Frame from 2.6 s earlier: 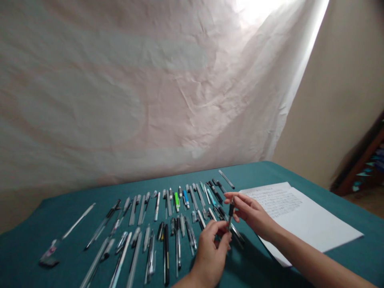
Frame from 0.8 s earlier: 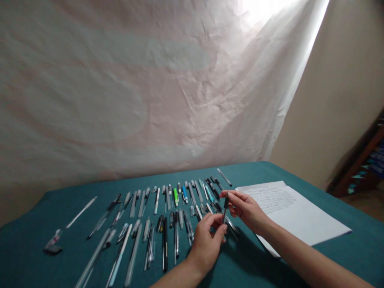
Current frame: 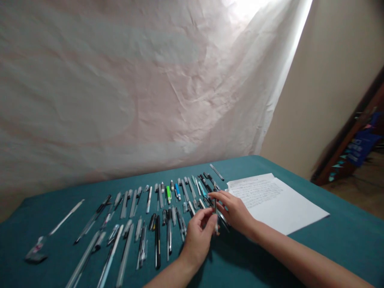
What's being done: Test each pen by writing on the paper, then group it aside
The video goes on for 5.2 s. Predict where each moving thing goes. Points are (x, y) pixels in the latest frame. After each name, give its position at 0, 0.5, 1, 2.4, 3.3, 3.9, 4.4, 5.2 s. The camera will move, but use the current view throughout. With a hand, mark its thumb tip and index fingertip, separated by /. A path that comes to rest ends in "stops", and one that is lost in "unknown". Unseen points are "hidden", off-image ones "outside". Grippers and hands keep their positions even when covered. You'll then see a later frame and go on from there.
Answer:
clear pen with black grip: (215, 215) (258, 194) (266, 201) (269, 201) (268, 201) (269, 201) (269, 201) (235, 177)
left hand: (216, 216)/(217, 210) (250, 254)/(250, 231) (273, 259)/(260, 228) unknown
right hand: (218, 203)/(208, 196) (246, 196)/(244, 200) (252, 203)/(253, 205) (253, 206)/(254, 210) (254, 206)/(255, 211) (253, 206)/(255, 213) (254, 206)/(255, 212) (229, 172)/(223, 167)

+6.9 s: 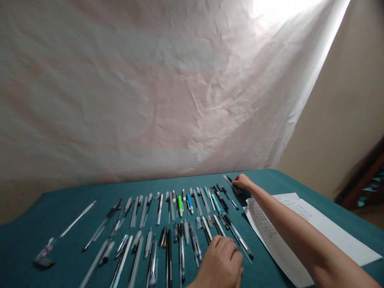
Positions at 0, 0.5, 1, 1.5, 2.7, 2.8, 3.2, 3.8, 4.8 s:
clear pen with black grip and end plug: (241, 241) (241, 241) (241, 241) (242, 237) (240, 233) (240, 236) (244, 233) (247, 236) (230, 219)
thin pen refill: hidden hidden hidden hidden (246, 217) (247, 218) (279, 193) (278, 192) hidden
left hand: (242, 272)/(240, 263) (242, 273)/(242, 264) (254, 280)/(247, 271) (258, 286)/(251, 275) (240, 252)/(241, 232) (238, 251)/(240, 234) (238, 249)/(242, 242) (240, 251)/(244, 245) (231, 238)/(232, 231)
right hand: (233, 183)/(234, 180) (236, 180)/(237, 183) (237, 225)/(235, 218) (242, 237)/(237, 229) (234, 235)/(234, 236) (237, 228)/(238, 231) (275, 196)/(272, 199) (275, 196)/(272, 197) (232, 234)/(226, 232)

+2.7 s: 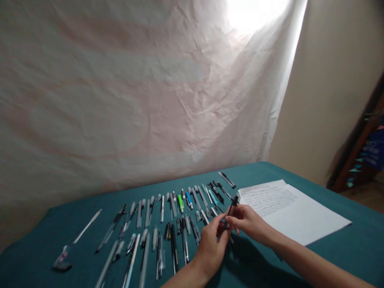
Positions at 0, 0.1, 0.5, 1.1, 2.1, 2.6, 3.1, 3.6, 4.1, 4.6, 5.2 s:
clear pen with black grip and end plug: (229, 214) (229, 217) (233, 215) (234, 216) (220, 205) (220, 203) (221, 203) (230, 207) (233, 208) stops
thin pen refill: (234, 202) (235, 202) (256, 177) (255, 177) hidden hidden hidden hidden hidden hidden hidden
left hand: (231, 230)/(231, 215) (230, 230)/(231, 217) (230, 228)/(233, 223) (231, 230)/(234, 225) (223, 220)/(224, 215) (222, 220)/(224, 215) (223, 221)/(224, 216) (229, 225)/(230, 221) (230, 226)/(232, 224) stops
right hand: (225, 218)/(226, 219) (227, 211)/(229, 214) (253, 181)/(252, 184) (253, 180)/(252, 182) (226, 219)/(221, 219) (225, 222)/(225, 226) (240, 219)/(235, 224) (249, 187)/(244, 183) (246, 188)/(242, 182) (243, 193)/(238, 187) (243, 194)/(238, 188)

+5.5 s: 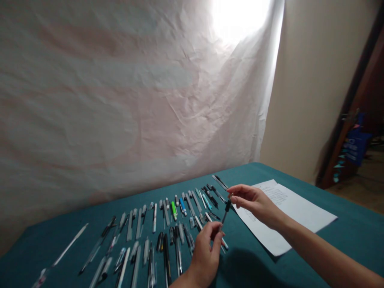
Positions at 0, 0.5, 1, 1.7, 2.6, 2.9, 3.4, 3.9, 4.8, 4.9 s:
clear pen with black grip and end plug: (226, 214) (223, 214) (224, 215) (224, 215) (224, 216) (220, 212) (253, 195) (276, 206) stops
left hand: (222, 233)/(225, 229) (222, 231)/(224, 228) (222, 232)/(225, 230) (224, 233)/(225, 230) (225, 235)/(227, 235) (223, 231)/(222, 226) (262, 272)/(261, 248) (280, 258)/(267, 233) unknown
right hand: (233, 199)/(228, 193) (231, 198)/(222, 196) (230, 198)/(221, 196) (229, 198)/(224, 200) (229, 197)/(224, 200) (233, 201)/(227, 193) (249, 200)/(244, 198) (262, 211)/(263, 215) (263, 212)/(266, 217) (263, 212)/(266, 217)

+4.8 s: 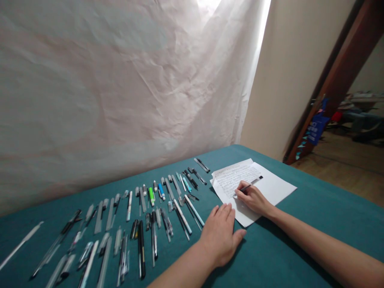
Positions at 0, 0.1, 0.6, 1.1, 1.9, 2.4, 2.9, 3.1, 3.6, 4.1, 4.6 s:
clear pen with black grip and end plug: (249, 186) (250, 185) (250, 185) (250, 185) (235, 199) (200, 199) (207, 198) (210, 194) (207, 215) (213, 222) (207, 222)
black pen cap: (194, 197) (194, 197) (194, 197) (194, 197) (194, 197) (193, 198) (195, 193) (197, 188) (190, 196) (182, 196) (184, 201)
right hand: (238, 191)/(239, 195) (237, 191)/(239, 195) (238, 192)/(240, 196) (238, 192)/(240, 196) (220, 197)/(216, 198) (194, 199)/(191, 194) (198, 197)/(196, 190) (197, 190)/(197, 182) (193, 205)/(191, 200) (195, 212)/(185, 204) (195, 212)/(192, 213)

